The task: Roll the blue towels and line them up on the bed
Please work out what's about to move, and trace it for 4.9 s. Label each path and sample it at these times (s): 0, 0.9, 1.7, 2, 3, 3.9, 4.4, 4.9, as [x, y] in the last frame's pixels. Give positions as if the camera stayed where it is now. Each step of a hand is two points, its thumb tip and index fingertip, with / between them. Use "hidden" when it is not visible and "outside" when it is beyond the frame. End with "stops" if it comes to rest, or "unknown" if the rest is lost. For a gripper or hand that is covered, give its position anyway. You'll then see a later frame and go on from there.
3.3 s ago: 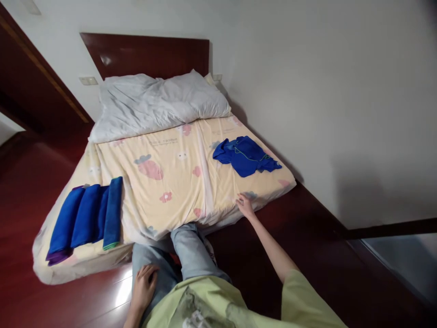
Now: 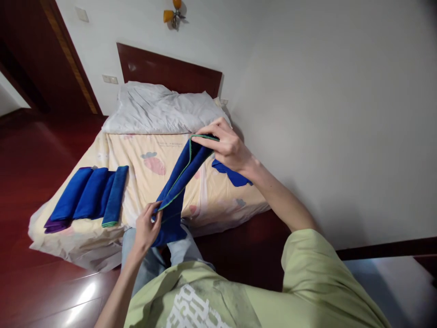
blue towel with green trim: [178, 185] [207, 184] [228, 189] [227, 185] [180, 179] [187, 176] [192, 182] [184, 160]
left hand: [162, 210]/[163, 204] [194, 200]/[191, 205] [221, 213]/[212, 196] [203, 217]/[204, 218] [88, 160]/[86, 169] [71, 141]/[74, 150] [101, 150]/[101, 154] [113, 115]/[112, 120]
right hand: [202, 147]/[189, 142] [224, 146]/[219, 150] [239, 150]/[235, 152] [245, 146]/[242, 148] [262, 152]/[261, 151] [258, 159]/[261, 158] [255, 162]/[258, 160] [243, 140]/[242, 139]

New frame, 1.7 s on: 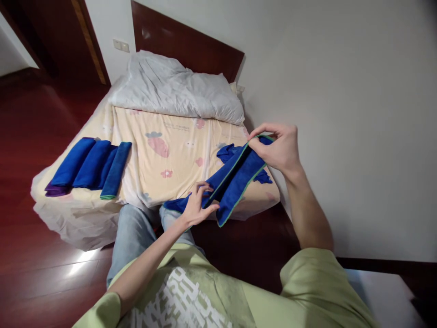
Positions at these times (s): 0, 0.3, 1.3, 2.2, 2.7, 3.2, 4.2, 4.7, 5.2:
blue towel with green trim: [231, 180] [230, 177] [180, 163] [189, 161] [193, 168] [188, 144] [180, 178] [180, 179] [179, 187]
left hand: [219, 203]/[213, 186] [200, 205]/[200, 205] [82, 125]/[81, 136] [64, 100]/[67, 112] [99, 118]/[99, 122] [115, 80]/[114, 86] [128, 194]/[124, 199] [133, 174]/[133, 176] unknown
right hand: [251, 139]/[247, 141] [260, 135]/[257, 137] [275, 146]/[274, 146] [269, 153]/[272, 154] [264, 156]/[268, 155] [255, 131]/[254, 130] [224, 200]/[224, 201] [224, 179]/[224, 182] [216, 162]/[216, 161]

